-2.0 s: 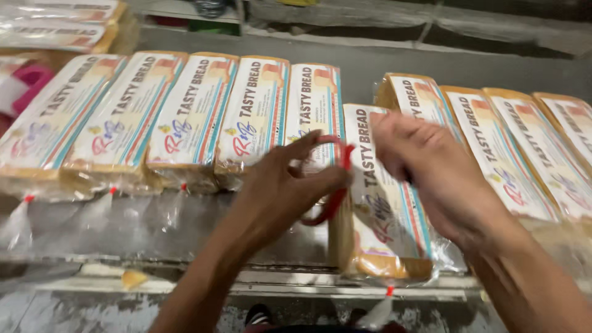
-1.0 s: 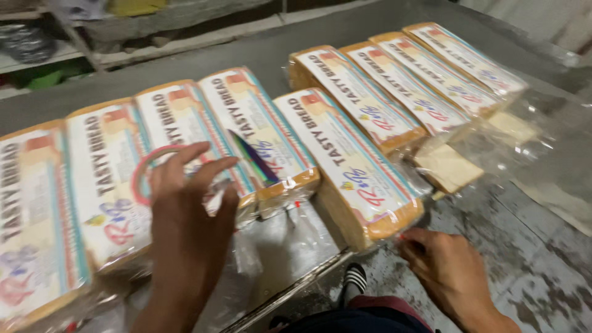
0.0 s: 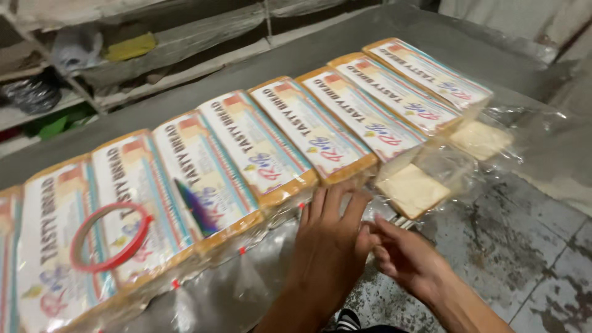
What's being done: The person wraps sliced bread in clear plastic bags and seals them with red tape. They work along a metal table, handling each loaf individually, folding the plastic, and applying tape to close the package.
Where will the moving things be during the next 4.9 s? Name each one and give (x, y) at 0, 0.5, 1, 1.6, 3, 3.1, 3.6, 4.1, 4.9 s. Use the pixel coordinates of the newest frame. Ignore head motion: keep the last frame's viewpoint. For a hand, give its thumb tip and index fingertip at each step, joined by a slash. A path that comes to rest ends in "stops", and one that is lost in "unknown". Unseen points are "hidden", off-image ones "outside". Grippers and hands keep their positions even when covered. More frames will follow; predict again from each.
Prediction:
bagged sliced bread loaf: (311, 130) (305, 126) (291, 118) (293, 123) (296, 134) (296, 131) (298, 132) (295, 133) (302, 142)
left hand: (366, 236)/(367, 199) (326, 206)/(330, 154) (332, 216)/(376, 183) (346, 209)/(364, 202) (343, 234)/(369, 214) (343, 235)/(361, 216) (351, 235)/(375, 217) (352, 234)/(359, 223) (335, 246)/(361, 220)
right hand: (381, 218)/(375, 232) (412, 222)/(392, 232) (396, 227)/(402, 230) (384, 228)/(399, 216) (398, 236)/(390, 240) (395, 236)/(388, 235) (394, 248)/(406, 242) (366, 251)/(389, 222) (390, 244)/(374, 253)

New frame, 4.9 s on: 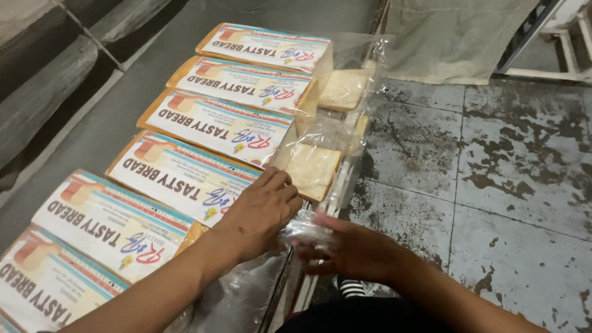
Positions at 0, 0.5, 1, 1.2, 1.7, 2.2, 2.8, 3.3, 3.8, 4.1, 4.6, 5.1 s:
bagged sliced bread loaf: (185, 179) (189, 173) (184, 176) (186, 177) (190, 178) (193, 175) (192, 178) (199, 177) (195, 174) (198, 174) (198, 175) (208, 182)
left hand: (282, 247)/(290, 210) (283, 219)/(284, 217) (288, 229)/(288, 212) (289, 232)/(287, 215) (289, 216)/(288, 210) (286, 219)/(281, 216) (294, 217)/(286, 214) (284, 223)/(294, 219) (295, 225)/(290, 222) (290, 222)/(293, 217) (286, 222)/(294, 221) (303, 248)/(303, 241)
right hand: (324, 216)/(317, 230) (332, 218)/(346, 220) (308, 225)/(306, 209) (308, 229)/(306, 214) (302, 217)/(296, 228) (308, 228)/(304, 214) (299, 217)/(303, 233) (305, 214)/(312, 218) (301, 220)/(309, 222) (306, 213)/(309, 228) (316, 228)/(315, 224) (304, 218)/(309, 224)

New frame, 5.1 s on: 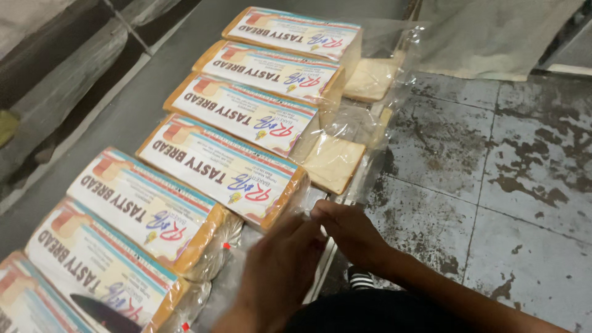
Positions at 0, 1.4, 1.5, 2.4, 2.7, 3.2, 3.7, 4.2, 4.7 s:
red tape roll: hidden outside outside outside (219, 224) (325, 181) (327, 198) (351, 194) (360, 204)
bagged sliced bread loaf: (222, 172) (222, 164) (225, 157) (237, 195) (231, 188) (230, 184) (235, 193) (231, 188) (226, 186)
left hand: (314, 246)/(314, 238) (312, 191)/(318, 183) (304, 194)/(317, 188) (294, 208)/(292, 207) (289, 226)/(284, 215) (290, 228)/(287, 230) (300, 234)/(291, 255) (297, 236)/(286, 256) (298, 232)/(288, 261)
right hand: (317, 214)/(322, 221) (192, 164)/(175, 142) (173, 154)/(156, 131) outside (191, 189)/(148, 202) (297, 174)/(287, 174) (300, 194)/(290, 191) (344, 165)/(328, 162) (336, 177)/(330, 185)

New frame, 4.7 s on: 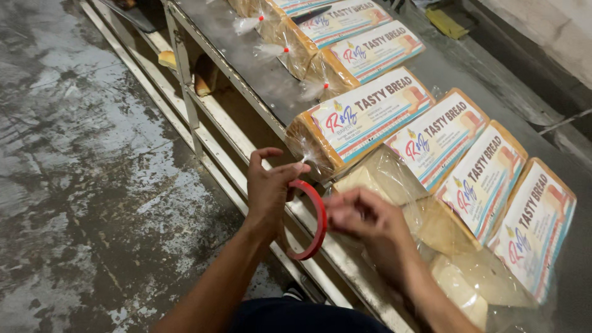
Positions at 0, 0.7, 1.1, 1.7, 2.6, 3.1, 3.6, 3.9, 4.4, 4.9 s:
red tape roll: (302, 220) (303, 225) (307, 215) (328, 175) (349, 168) (308, 208) (305, 208) (295, 213) (311, 209) (316, 216)
left hand: (299, 166)/(279, 153) (304, 169)/(285, 159) (306, 169)/(285, 164) (302, 175)/(289, 168) (307, 174)/(293, 167) (305, 169)/(289, 161) (307, 162)/(290, 159) (304, 161)/(287, 157) stops
right hand: (336, 216)/(330, 210) (338, 214)/(318, 198) (356, 243)/(336, 224) (340, 223)/(328, 213) (359, 220)/(349, 206) (329, 205)/(322, 176) (323, 209)/(319, 198) (306, 220)/(306, 210) (338, 206)/(321, 206) (338, 217)/(327, 215)

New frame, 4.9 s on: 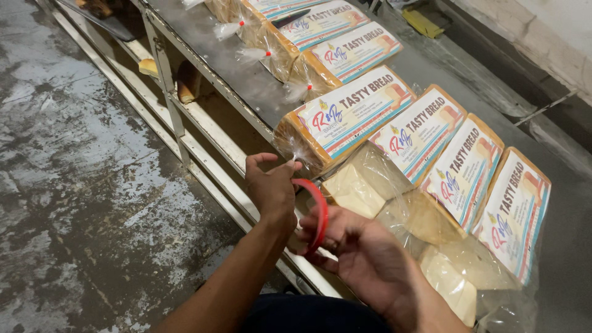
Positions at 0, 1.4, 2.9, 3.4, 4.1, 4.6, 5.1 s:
red tape roll: (308, 217) (307, 207) (324, 187) (325, 187) (307, 176) (312, 182) (285, 131)
bagged sliced bread loaf: (349, 116) (347, 115) (350, 115) (351, 115) (363, 106) (363, 115) (373, 112)
left hand: (291, 161)/(273, 157) (289, 162)/(270, 160) (290, 166)/(289, 162) (291, 166)/(294, 167) (299, 173)/(297, 170) (299, 178)/(294, 171) (297, 167)/(295, 166)
right hand: (330, 217)/(318, 216) (333, 228)/(338, 211) (309, 164)/(308, 181) (314, 166)/(315, 183) (307, 146)/(311, 145) (274, 158)/(271, 155) (274, 113)/(271, 100)

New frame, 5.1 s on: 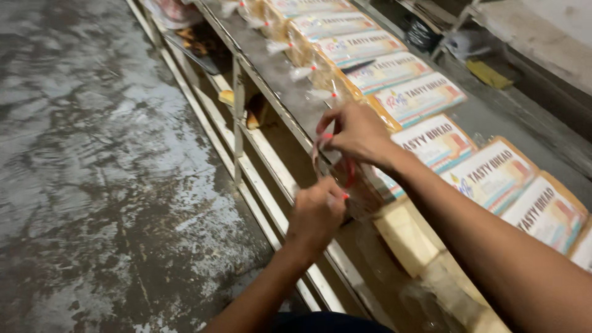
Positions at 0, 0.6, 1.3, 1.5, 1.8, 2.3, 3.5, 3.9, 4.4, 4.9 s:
red tape roll: (334, 162) (360, 219) (341, 160) (341, 162) (359, 194) (351, 219) (318, 153) (355, 195) (344, 218) (341, 221)
bagged sliced bread loaf: (421, 153) (403, 155) (421, 150) (422, 149) (402, 149) (403, 154) (409, 145) (401, 151) (401, 156) (408, 158)
left hand: (341, 196)/(339, 195) (333, 192)/(338, 191) (337, 194)/(333, 198) (335, 192)/(334, 195) (330, 188)/(333, 189) (331, 192)/(334, 193) (324, 192)/(326, 181) (325, 188)/(324, 182) (333, 190)/(337, 190) (349, 191)/(342, 193)
right hand: (326, 145)/(325, 134) (364, 247)/(367, 241) (331, 128)/(335, 137) (332, 130)/(336, 139) (369, 210)/(375, 220) (361, 239)/(368, 238) (313, 152)/(322, 152) (356, 231)/(359, 230) (342, 247)/(335, 256) (327, 258)/(330, 272)

